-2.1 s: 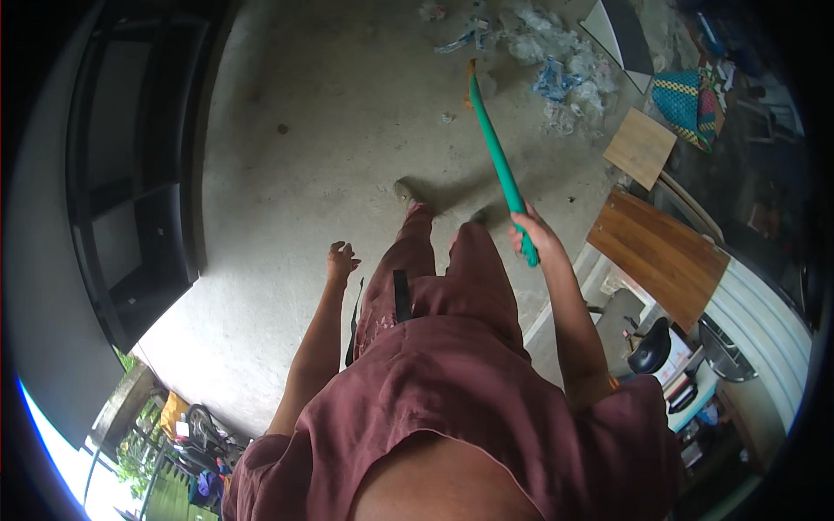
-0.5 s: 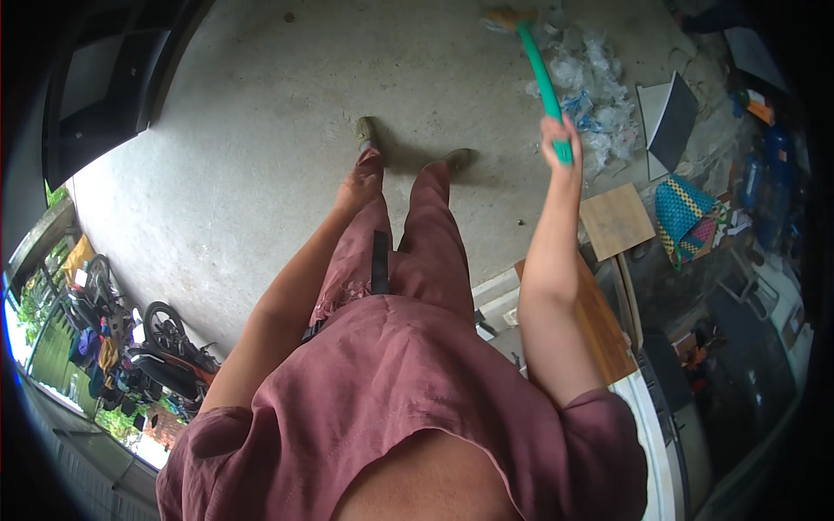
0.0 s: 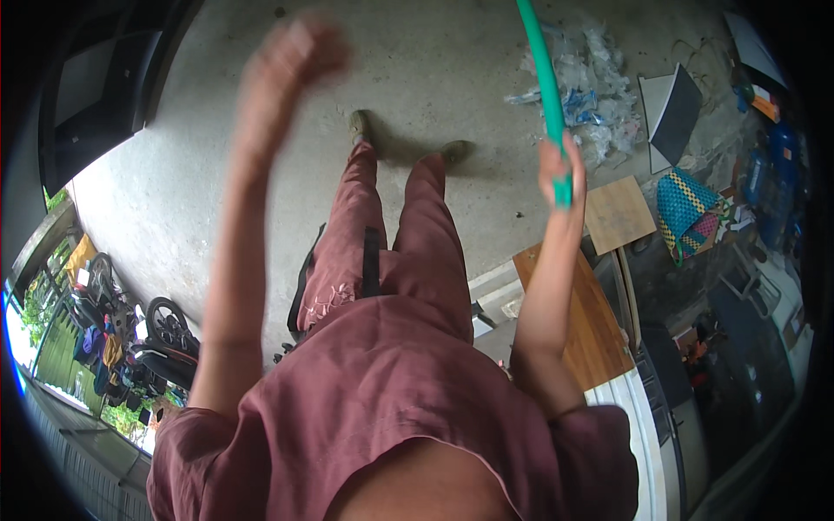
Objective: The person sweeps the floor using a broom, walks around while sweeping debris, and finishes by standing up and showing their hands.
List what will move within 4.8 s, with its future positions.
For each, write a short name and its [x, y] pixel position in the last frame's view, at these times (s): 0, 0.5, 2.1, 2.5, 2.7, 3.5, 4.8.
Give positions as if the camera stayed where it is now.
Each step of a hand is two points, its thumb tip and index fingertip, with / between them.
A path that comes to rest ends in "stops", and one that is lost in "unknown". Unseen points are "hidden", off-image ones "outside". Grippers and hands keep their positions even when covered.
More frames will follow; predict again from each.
green-handled broom: [545, 72] [604, 93] outside [638, 61] [671, 62] [659, 150] [653, 191]
pile of crumpled plastic wrap: [584, 91] [589, 99] [662, 65] [668, 68] [674, 97] [674, 97] [642, 146]
right hand: [566, 130]/[559, 140] [616, 129]/[609, 131] [624, 13]/[617, 14] [633, 117]/[628, 111] [663, 89]/[655, 91] [632, 186]/[627, 184] [633, 218]/[632, 213]

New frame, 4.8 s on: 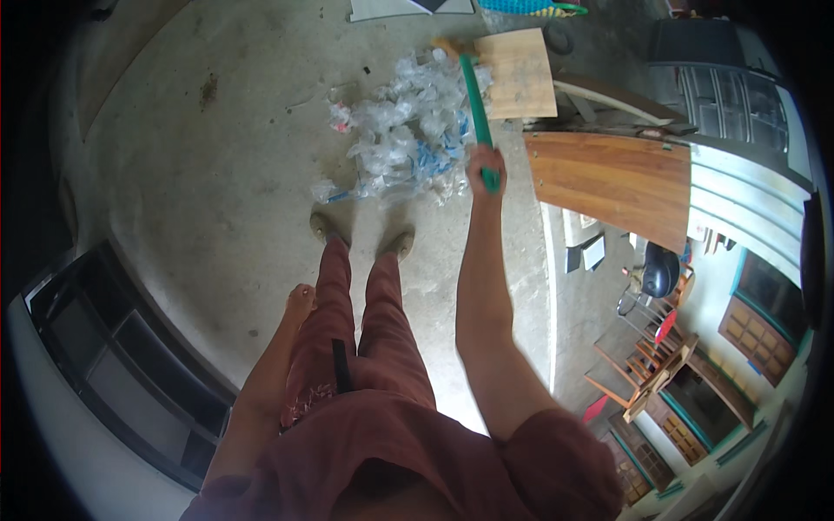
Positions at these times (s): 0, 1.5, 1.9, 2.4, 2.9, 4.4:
green-handled broom: [476, 107] [353, 275] [431, 251] [459, 291] [500, 284] [518, 281]
pile of crumpled plastic wrap: [410, 124] [408, 146] [425, 142] [455, 141] stops
left hand: [314, 285]/[315, 287] [316, 286]/[317, 286] [319, 287]/[319, 286] [336, 289]/[336, 289] [342, 289]/[341, 290] [379, 276]/[376, 277]
right hand: [503, 150]/[496, 151] [413, 347]/[411, 315] [471, 319]/[474, 292] [496, 372]/[500, 343] [526, 358]/[529, 331] [518, 325]/[515, 313]

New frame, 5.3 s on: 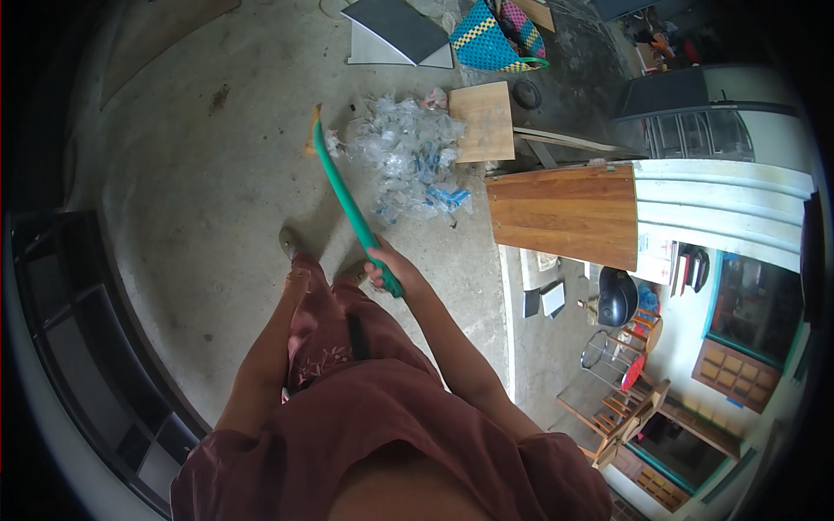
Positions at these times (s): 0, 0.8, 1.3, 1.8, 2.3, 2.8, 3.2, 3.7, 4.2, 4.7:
green-handled broom: [348, 202] [430, 227] [461, 253] [475, 320] [470, 411] [513, 336] [532, 292] [521, 284] [516, 240] [511, 209]
left hand: [307, 271]/[307, 274] [317, 262]/[313, 261] [377, 205]/[381, 192] unknown
right hand: [371, 252]/[368, 239] [453, 333]/[462, 310] [455, 332]/[454, 323] [458, 381]/[460, 371] [475, 421]/[473, 413] [517, 370]/[516, 361] [535, 329]/[533, 321] [523, 321]/[525, 310] [518, 283]/[523, 267] [507, 244]/[510, 237]

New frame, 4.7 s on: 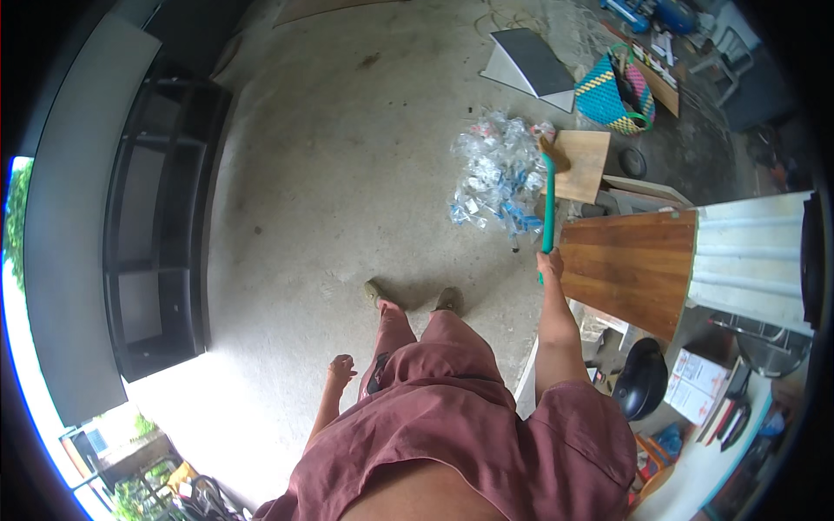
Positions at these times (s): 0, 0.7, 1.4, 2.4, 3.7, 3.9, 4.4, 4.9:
green-handled broom: [550, 206] [548, 186] [530, 202] stops
left hand: [350, 358]/[351, 357] [351, 360]/[351, 360] [327, 344]/[330, 344] [63, 340]/[50, 337] [46, 175]/[45, 175] [55, 158]/[55, 157] [65, 119]/[63, 112] [73, 95]/[70, 91]
right hand: [541, 254]/[548, 252] [519, 289]/[524, 286] [424, 284]/[426, 287] [53, 282]/[54, 279] [71, 123]/[72, 122] [82, 110]/[86, 110] [77, 84]/[77, 83] [86, 79]/[87, 78]

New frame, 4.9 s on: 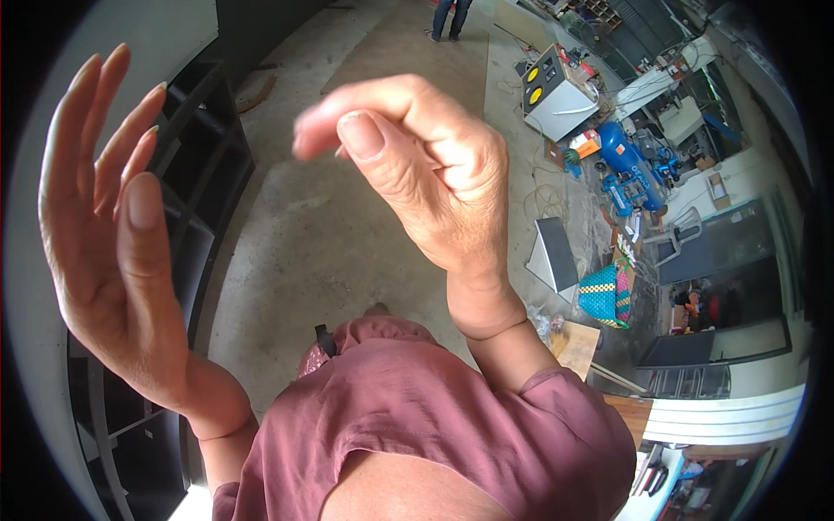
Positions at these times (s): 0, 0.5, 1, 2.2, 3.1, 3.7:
left hand: [112, 162]/[88, 62] [235, 25]/outside unknown
right hand: [327, 131]/[314, 117] [394, 92]/[374, 85] [619, 182]/[619, 145] [649, 83]/[646, 86] [638, 63]/[638, 63] [604, 59]/[607, 59]

